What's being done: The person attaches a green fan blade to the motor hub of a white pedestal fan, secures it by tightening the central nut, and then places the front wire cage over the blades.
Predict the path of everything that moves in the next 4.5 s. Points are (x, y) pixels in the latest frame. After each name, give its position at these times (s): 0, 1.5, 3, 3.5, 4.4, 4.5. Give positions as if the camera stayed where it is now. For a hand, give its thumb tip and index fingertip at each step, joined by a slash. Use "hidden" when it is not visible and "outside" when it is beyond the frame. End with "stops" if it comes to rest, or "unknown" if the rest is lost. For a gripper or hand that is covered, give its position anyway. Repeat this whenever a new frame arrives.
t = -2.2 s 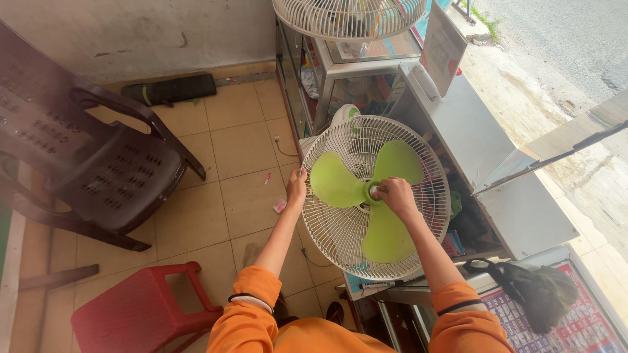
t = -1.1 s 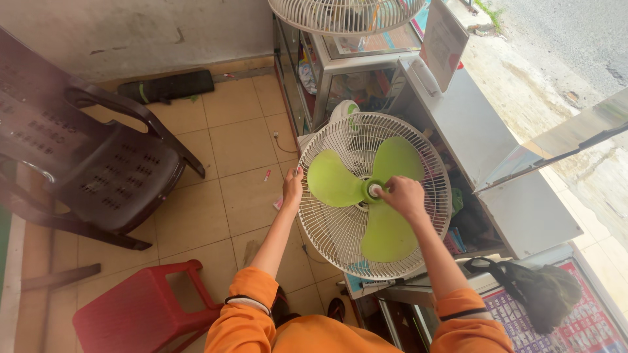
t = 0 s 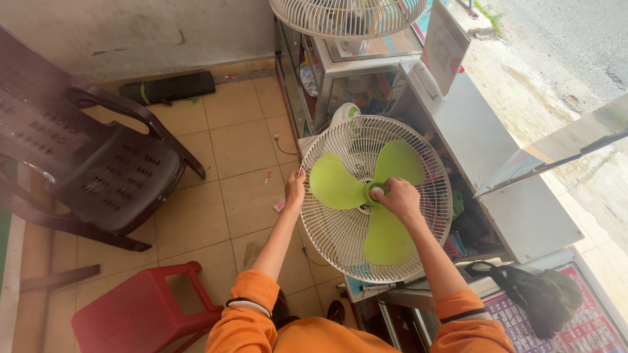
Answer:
left hand: (302, 169)/(305, 174) (303, 170)/(304, 172) (302, 169)/(304, 172) (301, 170)/(302, 173) (376, 207)/(368, 177) (377, 206)/(367, 176)
right hand: (374, 196)/(383, 190) (377, 197)/(377, 187) (383, 199)/(375, 193) (372, 191)/(383, 192) (376, 196)/(366, 189) (374, 194)/(373, 185)

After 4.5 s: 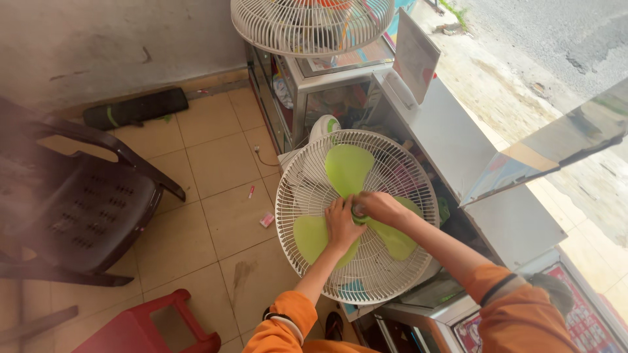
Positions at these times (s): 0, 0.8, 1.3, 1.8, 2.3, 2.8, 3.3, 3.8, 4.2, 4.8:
front wire cage with green badge: (313, 19) (313, 19) (313, 19) (313, 19) (313, 19) (313, 19) (313, 19) outside outside (312, 78)
left hand: (364, 225)/(352, 195) (364, 224)/(350, 197) (364, 219)/(350, 196) (363, 218)/(352, 192) (291, 195)/(271, 177) (278, 191)/(278, 187) (277, 174)/(282, 172) (260, 147)/(269, 147) (250, 137)/(262, 138) (167, 141)/(211, 124)
right hand: (360, 213)/(358, 204) (369, 215)/(356, 210) (355, 208)/(364, 202) (358, 209)/(360, 201) (373, 232)/(377, 188) (361, 213)/(381, 186) (346, 158)/(357, 144) (355, 48)/(345, 39) (364, 41)/(355, 28) (411, 118)/(400, 111)

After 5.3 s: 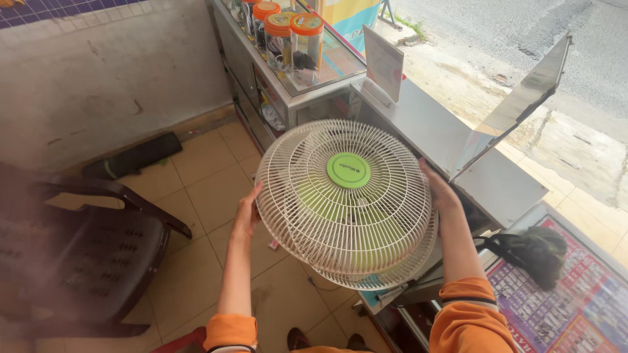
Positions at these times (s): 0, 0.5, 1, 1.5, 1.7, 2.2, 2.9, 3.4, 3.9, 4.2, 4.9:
green three-blade fan propeller: (353, 212) (353, 212) (353, 212) (353, 212) (353, 212) (353, 212) (353, 212) (353, 212) (341, 189) (343, 185) (335, 154)
front wire cage with green badge: (346, 191) (363, 204) (369, 206) (365, 203) (361, 201) (350, 192) (338, 187) (331, 185) (325, 171) (324, 168) (308, 133)
white fan body with rear wire cage: (357, 218) (357, 218) (357, 218) (357, 218) (357, 218) (357, 218) (357, 218) (347, 217) (346, 203) (346, 199) (351, 167)
left hand: (259, 185)/(268, 189) (288, 215)/(284, 218) (300, 223)/(283, 218) (300, 224)/(279, 205) (297, 210)/(282, 201) (311, 167)/(294, 147) (307, 152)/(308, 147) (284, 165)/(295, 174) (271, 163)/(283, 171) (269, 164)/(284, 173) (267, 172)/(287, 172)
right hand: (422, 163)/(404, 177) (418, 176)/(416, 183) (421, 180)/(416, 183) (416, 176)/(429, 175) (415, 176)/(429, 177) (420, 213)/(441, 229) (402, 249)/(411, 248) (404, 227)/(428, 221) (429, 186)/(422, 180) (423, 204)/(416, 186) (410, 118)/(400, 119)

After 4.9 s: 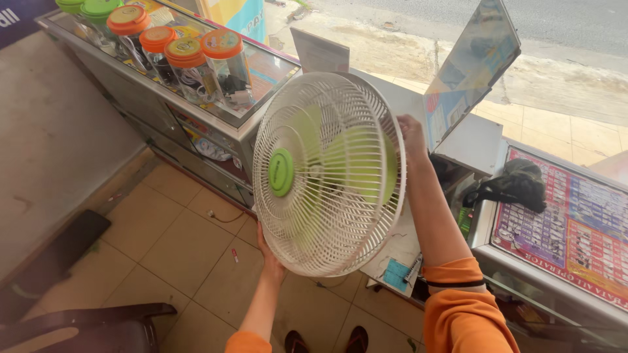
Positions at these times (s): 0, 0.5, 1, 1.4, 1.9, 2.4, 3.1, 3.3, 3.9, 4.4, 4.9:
green three-blade fan propeller: (319, 171) (327, 178) (340, 182) (349, 184) (354, 182) (348, 182) (348, 184) (353, 187) (351, 189) (362, 205) (364, 218)
front wire cage with green badge: (309, 175) (322, 182) (338, 188) (346, 187) (352, 185) (342, 181) (344, 184) (348, 189) (346, 191) (355, 206) (362, 219)
white fan body with rear wire cage: (341, 176) (346, 185) (352, 191) (356, 192) (360, 190) (351, 187) (355, 191) (358, 196) (356, 197) (359, 212) (362, 223)
left hand: (259, 223)/(277, 211) (262, 225)/(279, 217) (275, 225)/(281, 222) (260, 193)/(281, 192) (271, 181)/(285, 187) (265, 179)/(280, 178) (268, 201)/(273, 196) (273, 198)/(273, 196) (268, 198)/(272, 194) (278, 188)/(274, 181) (297, 189)/(293, 180)
right hand: (395, 112)/(381, 113) (424, 153)/(405, 157) (410, 183)/(414, 161) (427, 173)/(426, 162) (430, 152)/(430, 151) (432, 164)/(434, 150) (418, 171)/(435, 149) (418, 184)/(438, 159) (432, 175)/(430, 177) (443, 217)/(431, 218) (440, 233)/(425, 233)

